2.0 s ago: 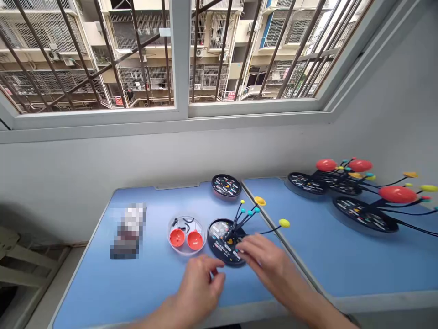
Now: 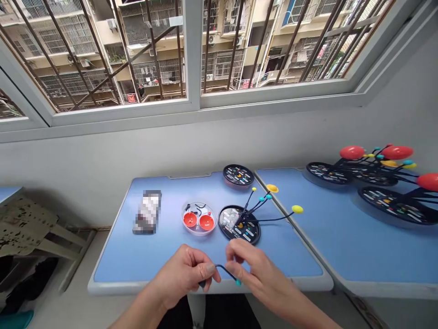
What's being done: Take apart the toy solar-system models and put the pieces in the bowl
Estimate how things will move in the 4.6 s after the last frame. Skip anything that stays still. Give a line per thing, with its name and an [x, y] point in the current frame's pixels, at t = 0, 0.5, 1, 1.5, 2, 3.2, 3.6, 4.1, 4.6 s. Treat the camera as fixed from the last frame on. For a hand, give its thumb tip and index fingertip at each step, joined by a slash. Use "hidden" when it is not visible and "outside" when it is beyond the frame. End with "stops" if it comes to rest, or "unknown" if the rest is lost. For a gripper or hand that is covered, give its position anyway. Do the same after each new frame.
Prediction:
short black rod with teal planet: [226, 271] [223, 294] [238, 289] [207, 271] [208, 294] [199, 204] hidden hidden hidden
left hand: [222, 263]/[219, 285] [212, 297]/[213, 310] [200, 269]/[197, 280] [206, 272]/[197, 268] [210, 303]/[205, 306] [190, 205]/[196, 211] [229, 232]/[234, 226] [241, 222]/[249, 219] [242, 225]/[246, 217]
right hand: [222, 258]/[235, 272] [221, 290]/[228, 301] [223, 267]/[234, 289] [210, 271]/[214, 277] [215, 302]/[211, 293] [207, 210]/[202, 213] [248, 226]/[243, 228] [250, 214]/[242, 220] [249, 203]/[247, 211]

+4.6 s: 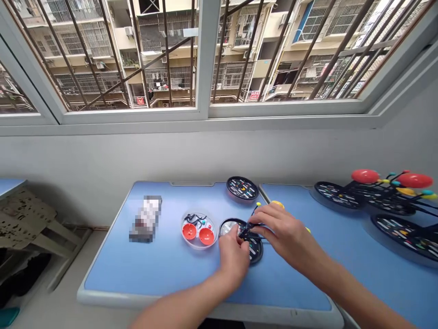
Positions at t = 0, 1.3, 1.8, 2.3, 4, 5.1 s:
black rod with blue planet: [255, 226] [213, 312] hidden hidden [176, 244] hidden
left hand: [245, 244]/[249, 235] [204, 319]/outside unknown
right hand: [255, 222]/[252, 231] [220, 314]/outside unknown

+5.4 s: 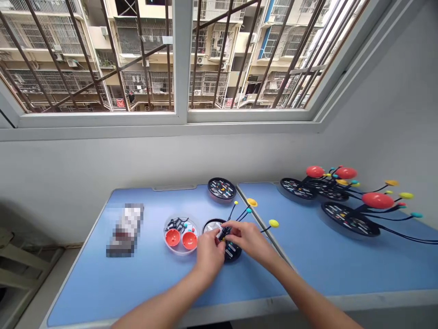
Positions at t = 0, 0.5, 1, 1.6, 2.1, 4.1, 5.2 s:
black rod with small yellow planet: [231, 213] [241, 212] [226, 237] [208, 289] [219, 328] hidden hidden
left hand: [221, 244]/[224, 233] [222, 238]/[228, 234] [216, 254]/[220, 278] [195, 297]/[193, 321] [191, 324]/outside [158, 241]/[156, 257] [184, 221]/[189, 220]
right hand: [230, 235]/[222, 230] [231, 226]/[227, 228] [218, 276]/[206, 283] [220, 280]/[214, 285] [205, 313]/outside unknown

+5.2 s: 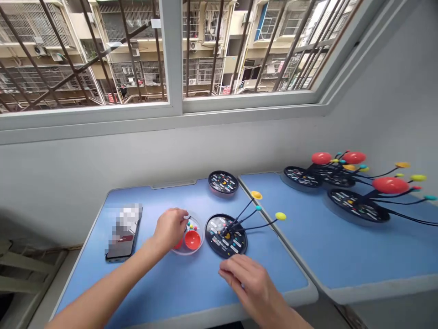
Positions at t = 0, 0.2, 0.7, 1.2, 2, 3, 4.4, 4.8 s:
long black rod with teal planet: [247, 217] [247, 217] [249, 216] [266, 217] [233, 272] [250, 318] [204, 306] [233, 286]
left hand: [186, 221]/[191, 219] [210, 242]/[217, 241] [229, 262]/[231, 265] [228, 260]/[233, 265] [216, 287]/[209, 295] [171, 310]/outside [205, 309]/outside [161, 239]/[157, 257]
right hand: [224, 265]/[222, 278] [241, 245]/[237, 248] [232, 230]/[228, 232] [237, 223]/[234, 229] outside/[241, 328] [232, 316]/outside [196, 319]/[210, 316] [223, 273]/[226, 282]

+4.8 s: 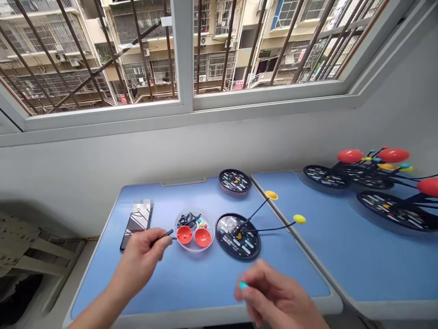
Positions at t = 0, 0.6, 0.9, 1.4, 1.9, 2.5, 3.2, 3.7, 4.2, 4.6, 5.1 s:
long black rod with teal planet: [243, 286] [198, 220] [198, 220] hidden hidden hidden hidden hidden hidden hidden hidden
black rod with orange ringed planet: [256, 211] [256, 211] [256, 211] [256, 211] [259, 209] [286, 205] [240, 281] outside outside outside [201, 295]
left hand: [171, 235]/[167, 252] [195, 215]/[192, 221] [189, 213]/[194, 213] [226, 267]/[237, 264] [238, 259]/[246, 259] [249, 258]/[256, 266] [215, 302]/[206, 313] outside [144, 311]/outside outside [175, 299]/[178, 316]
right hand: [233, 272]/[236, 282] [202, 221]/[200, 226] [203, 223]/[202, 231] [255, 250]/[255, 254] [242, 231]/[235, 232] [252, 236]/[247, 247] outside outside unknown

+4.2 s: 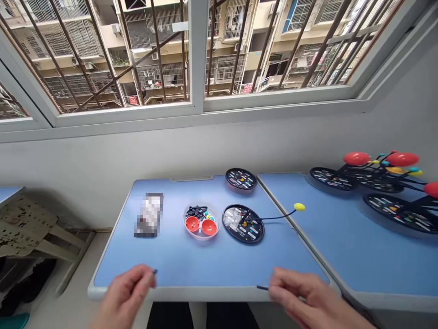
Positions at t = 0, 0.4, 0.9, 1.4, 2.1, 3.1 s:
black rod with orange ringed planet: [224, 309] [224, 300] [208, 269] [215, 289] [206, 209] [210, 214]
left hand: [161, 275]/[154, 296] [216, 303]/[203, 308] [187, 267]/[189, 283] [204, 285]/[196, 298] [200, 206]/[200, 211] [241, 240]/[244, 242]

